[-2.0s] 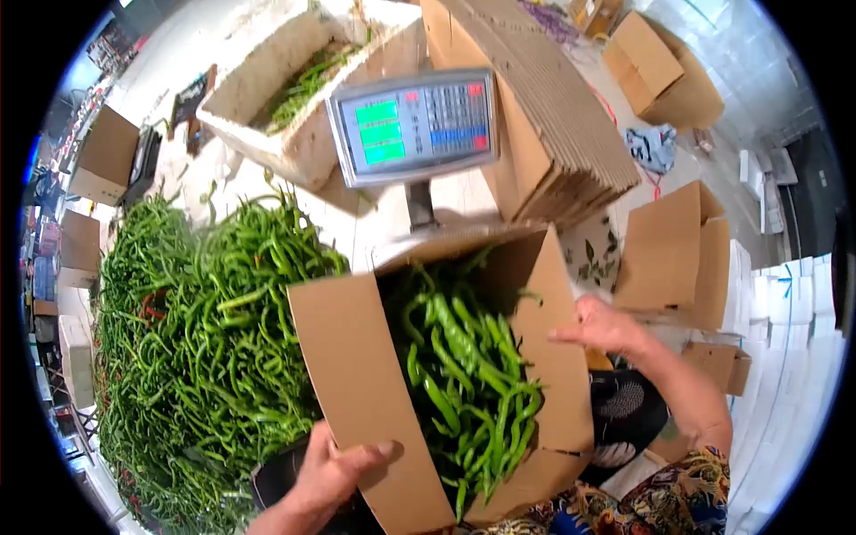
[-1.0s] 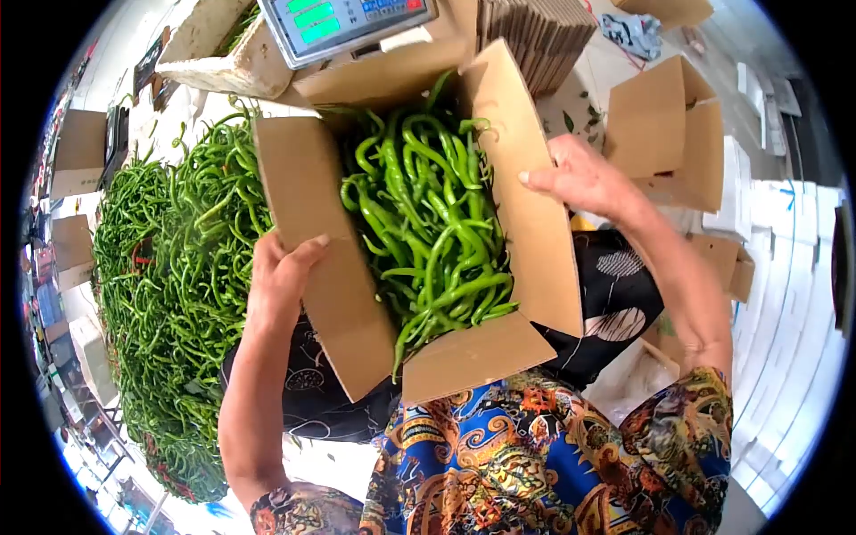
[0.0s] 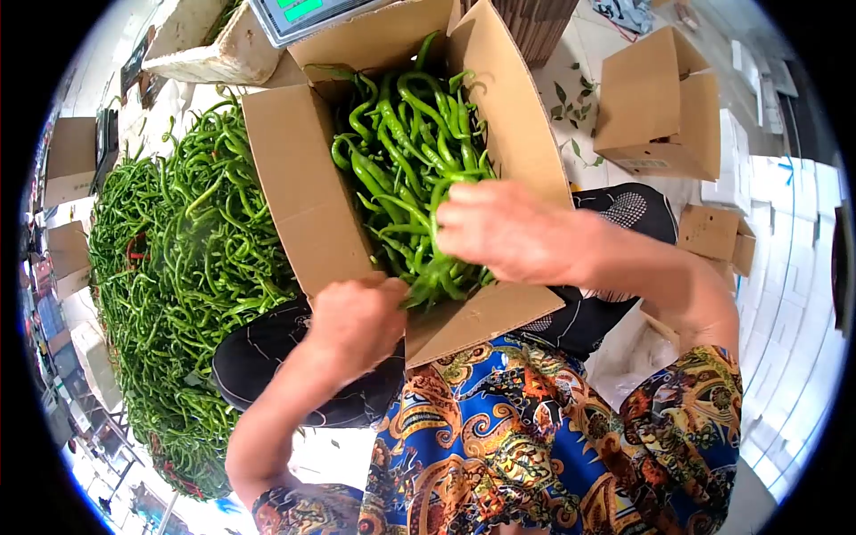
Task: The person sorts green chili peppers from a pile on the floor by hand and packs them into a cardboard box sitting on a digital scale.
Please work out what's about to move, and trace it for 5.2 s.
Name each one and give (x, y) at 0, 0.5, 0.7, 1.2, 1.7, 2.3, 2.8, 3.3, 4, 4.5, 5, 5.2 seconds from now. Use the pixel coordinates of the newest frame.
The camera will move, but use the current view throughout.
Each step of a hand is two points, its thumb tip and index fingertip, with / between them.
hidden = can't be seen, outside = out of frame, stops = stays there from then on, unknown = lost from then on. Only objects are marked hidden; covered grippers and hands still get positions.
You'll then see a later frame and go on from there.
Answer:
pair of curled green peppers: (448, 214) (522, 178) (543, 200) (558, 199) (582, 208) (539, 234) (493, 248) (484, 232) (479, 239) stops
long curved green pepper: (417, 284) (428, 293) (449, 289) (437, 260) (424, 230) (360, 220) (356, 232) (446, 232) (439, 263) stops
left hand: (395, 313)/(391, 303) (336, 337)/(354, 322) (364, 314)/(388, 294) (490, 277)/(474, 260) (434, 243)/(430, 255) (347, 188)/(384, 185) (339, 188)/(373, 174) (448, 280)/(451, 268) (414, 233)/(424, 170) (402, 144)/(396, 111) (378, 164)/(376, 130) (337, 183)/(338, 156)
right hand: (466, 256)/(462, 240) (502, 137)/(507, 133) (518, 161)/(513, 162) (553, 156)/(531, 156) (588, 148)/(547, 141) (531, 180)/(490, 176) (487, 205)/(467, 201) (516, 224)/(508, 208) (452, 186)/(451, 147) (428, 160)/(431, 115) (447, 142)/(446, 110) (469, 120)/(459, 93)

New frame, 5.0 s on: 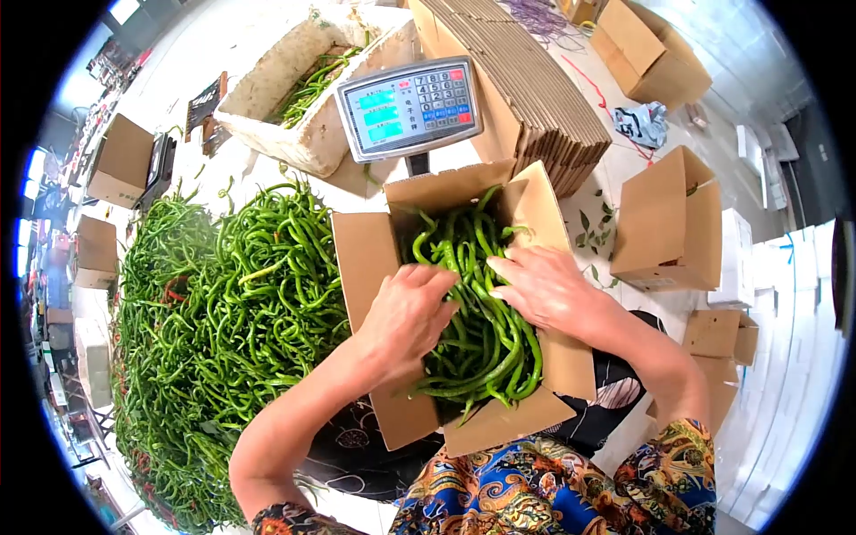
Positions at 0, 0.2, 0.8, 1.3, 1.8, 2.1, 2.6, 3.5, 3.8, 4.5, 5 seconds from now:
bunch of long green peppers: hidden hidden hidden hidden hidden (492, 338) (519, 362) (459, 290) (382, 297) (386, 296) (383, 310)
left hand: (448, 301)/(448, 272) (421, 314)/(421, 291) (371, 341)/(379, 322) (306, 368)/(313, 369) (323, 306)/(325, 302) (424, 348)/(437, 329) (511, 359)/(526, 347) (467, 277)/(469, 273) (382, 292)/(399, 272) (394, 306)/(411, 311) (391, 323)/(405, 321)
right hand: (500, 289)/(501, 262) (522, 280)/(516, 256) (526, 270)/(514, 253) (507, 279)/(495, 261) (524, 278)/(519, 262) (537, 277)/(534, 264) (548, 279)/(546, 266) (559, 276)/(555, 267) (555, 289)/(547, 277) (517, 314)/(510, 283) (505, 293)/(503, 274)

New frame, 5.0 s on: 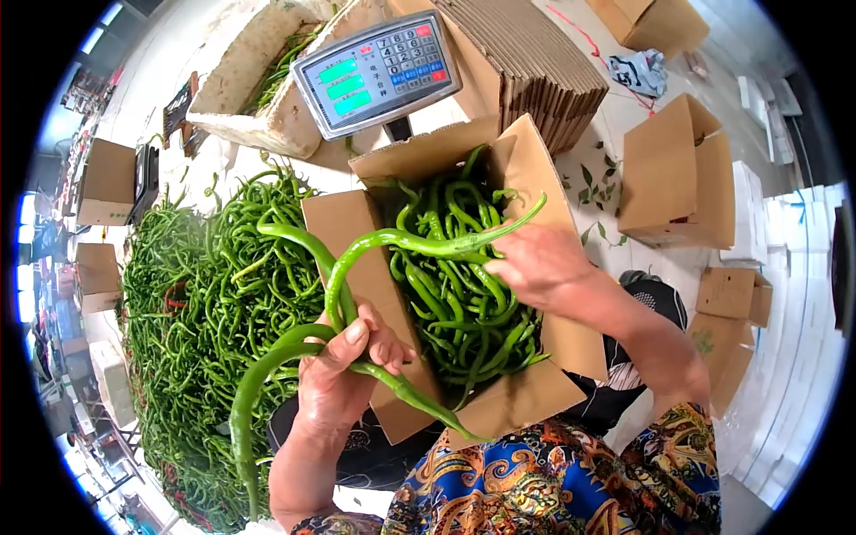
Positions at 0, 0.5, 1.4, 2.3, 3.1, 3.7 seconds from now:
bunch of long green peppers: (337, 318) (347, 316) (343, 318) (360, 328) (356, 325) (381, 318)
handful of curved green peppers: (479, 261) (486, 256) (556, 266) (501, 308) (493, 316) hidden
left hand: (355, 327)/(375, 320) (376, 326)/(388, 321) (376, 334)/(387, 341) (405, 351)/(409, 353) (411, 350)/(405, 359) (423, 349)/(414, 316)
right hand: (496, 269)/(493, 247) (505, 277)/(497, 262) (580, 295)/(570, 252) (519, 341)/(507, 294) (491, 365)/(496, 343) (518, 269)/(506, 252)

